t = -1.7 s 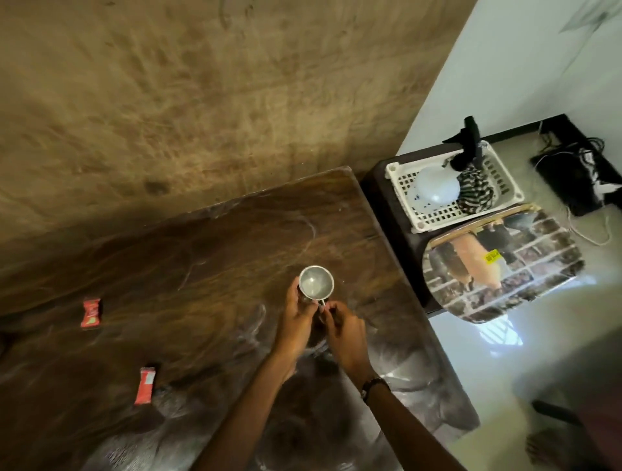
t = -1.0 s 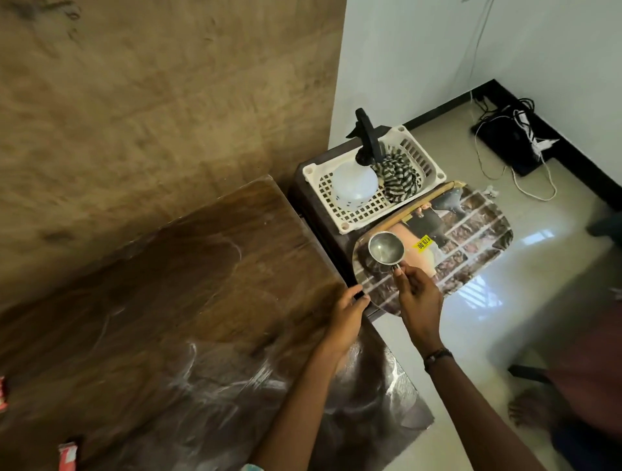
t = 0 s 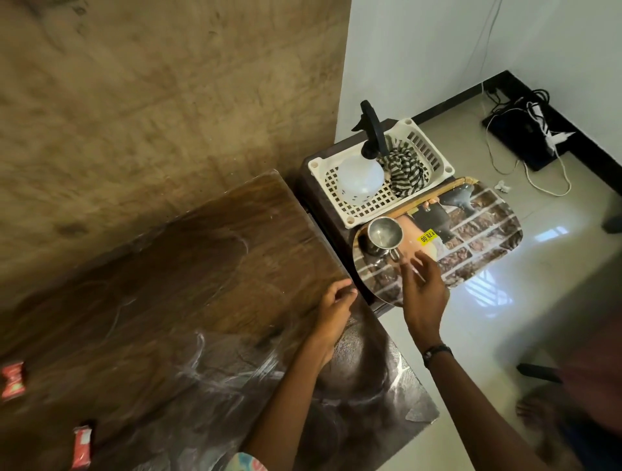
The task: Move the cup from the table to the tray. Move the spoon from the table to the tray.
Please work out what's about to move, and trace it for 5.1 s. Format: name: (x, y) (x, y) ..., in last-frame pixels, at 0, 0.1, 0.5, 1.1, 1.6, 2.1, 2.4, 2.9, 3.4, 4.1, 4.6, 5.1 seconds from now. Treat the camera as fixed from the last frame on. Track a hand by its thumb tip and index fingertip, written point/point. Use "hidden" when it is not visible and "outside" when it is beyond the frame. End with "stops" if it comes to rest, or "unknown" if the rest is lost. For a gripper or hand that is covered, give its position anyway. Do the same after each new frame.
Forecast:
small steel cup: outside outside outside outside outside outside outside (60, 365) (326, 258) (425, 220) (418, 219) (413, 225)
left hand: (355, 291)/(356, 281) (333, 292)/(336, 281) (178, 341)/(179, 329) outside outside outside outside (50, 412)/(23, 379) (322, 298)/(301, 263) (398, 271)/(380, 238) (394, 268)/(377, 234) (266, 303)/(260, 279)
right hand: (404, 260)/(415, 252) (397, 265)/(405, 254) (199, 328)/(193, 317) outside outside outside outside (81, 383)/(75, 386) (349, 278)/(342, 275) (442, 234)/(435, 242) (433, 233)/(428, 237) (290, 278)/(278, 256)

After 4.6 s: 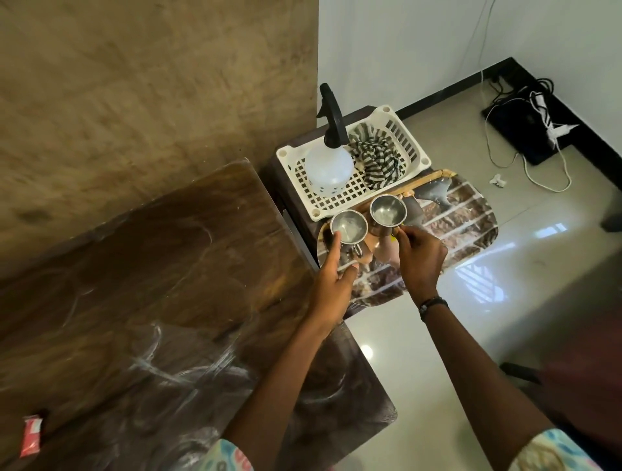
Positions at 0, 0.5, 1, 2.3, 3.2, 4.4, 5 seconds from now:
steel spoon: outside outside outside outside outside outside (265, 341)
steel spoon: outside outside outside outside outside outside (267, 341)
left hand: (353, 264)/(338, 228) (210, 298)/(205, 272) outside outside outside (43, 422)/(58, 405) (260, 312)/(269, 302)
right hand: (399, 228)/(395, 232) (234, 272)/(221, 249) outside outside outside (32, 407)/(33, 387) (268, 360)/(255, 344)

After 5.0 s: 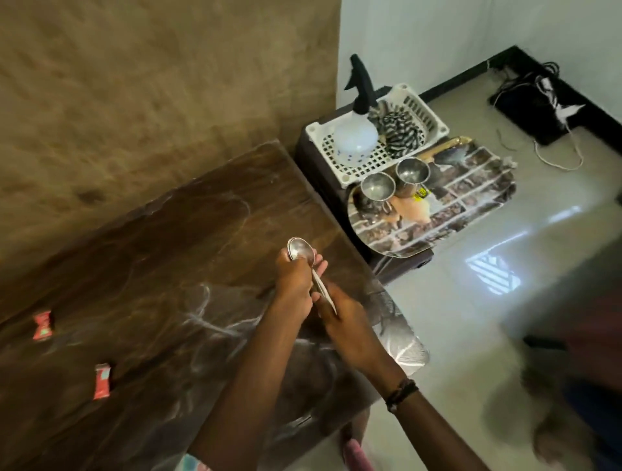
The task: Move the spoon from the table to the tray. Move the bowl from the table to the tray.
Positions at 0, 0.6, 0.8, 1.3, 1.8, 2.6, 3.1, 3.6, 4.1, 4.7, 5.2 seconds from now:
steel spoon: (313, 274) (406, 244) (409, 246) (408, 257) (413, 223) (405, 219) (404, 218) (409, 216) stops
steel spoon: (315, 274) (406, 245) (409, 247) (409, 259) (413, 226) (405, 221) (404, 221) (410, 219) stops
left hand: (304, 257)/(311, 247) (392, 230)/(399, 227) (398, 229)/(400, 224) (400, 225)/(406, 219) (404, 232)/(394, 221) (384, 230)/(383, 220) (383, 234)/(382, 217) (317, 255)/(319, 250) (129, 379)/(136, 370) outside outside
right hand: (316, 290)/(303, 280) (419, 255)/(410, 254) (420, 251)/(408, 262) (411, 249)/(406, 255) (413, 220)/(418, 223) (402, 216)/(406, 228) (405, 213)/(405, 229) (338, 241)/(335, 252) (136, 360)/(151, 379) outside outside

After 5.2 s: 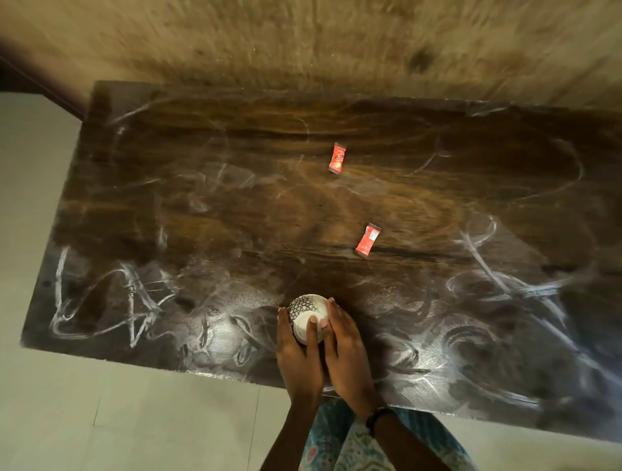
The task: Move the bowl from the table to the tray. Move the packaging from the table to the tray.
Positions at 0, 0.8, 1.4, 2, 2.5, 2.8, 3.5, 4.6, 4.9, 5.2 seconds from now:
white patterned bowl: (310, 319) (426, 264) outside outside outside outside stops
left hand: (312, 317)/(286, 304) (397, 250)/(397, 240) (608, 268)/(603, 244) outside outside outside outside (381, 254)/(387, 247) (346, 234)/(353, 226) (330, 230)/(337, 225)
right hand: (324, 323)/(330, 297) (450, 289)/(470, 252) outside outside outside outside outside (419, 261)/(406, 258) (379, 242)/(377, 239) (369, 235)/(377, 231)

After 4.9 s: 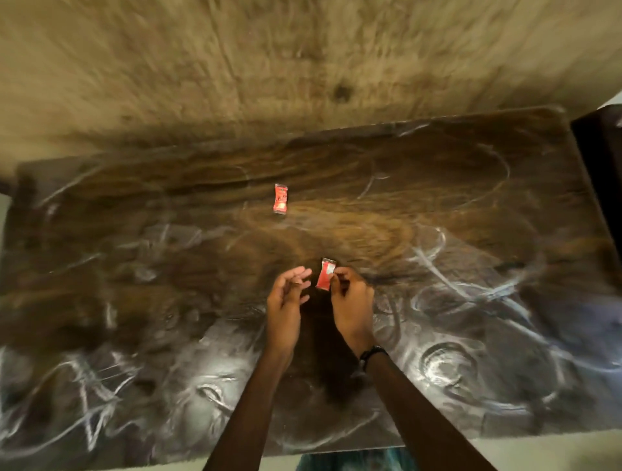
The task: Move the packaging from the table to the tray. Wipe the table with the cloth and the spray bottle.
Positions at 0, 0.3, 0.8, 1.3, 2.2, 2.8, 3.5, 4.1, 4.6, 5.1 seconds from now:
small red candy packet: (327, 274) (325, 273) (264, 250) (251, 243) (408, 243) outside outside outside stops
small red candy packet: (281, 199) (281, 199) (281, 199) (286, 219) (408, 239) outside outside outside stops
left hand: (298, 279)/(305, 269) (283, 277)/(289, 269) (263, 255)/(261, 244) (250, 243)/(248, 233) (411, 252)/(408, 236) outside outside outside outside outside
right hand: (335, 278)/(334, 274) (326, 271)/(333, 265) (290, 241)/(279, 235) (286, 227)/(281, 210) (418, 255)/(422, 236) outside outside outside outside outside

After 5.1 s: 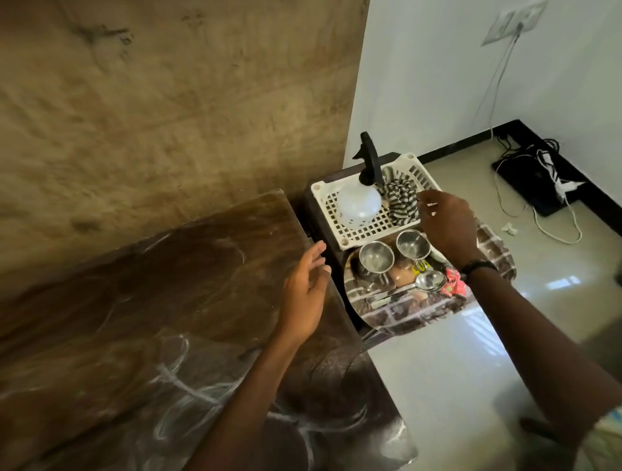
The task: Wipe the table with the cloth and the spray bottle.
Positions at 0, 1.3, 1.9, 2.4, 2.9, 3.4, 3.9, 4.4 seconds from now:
white spray bottle with black trigger: (363, 192) (357, 180) (229, 298) outside outside outside outside outside
black and white striped cloth: (400, 196) (393, 177) (286, 229) (99, 436) outside outside outside outside
left hand: (329, 266)/(325, 240) (366, 155)/(361, 140) (232, 255)/(234, 242) outside outside outside outside outside
right hand: (425, 201)/(419, 193) (404, 190)/(393, 166) (293, 247)/(283, 204) (113, 462)/(74, 411) outside outside outside outside

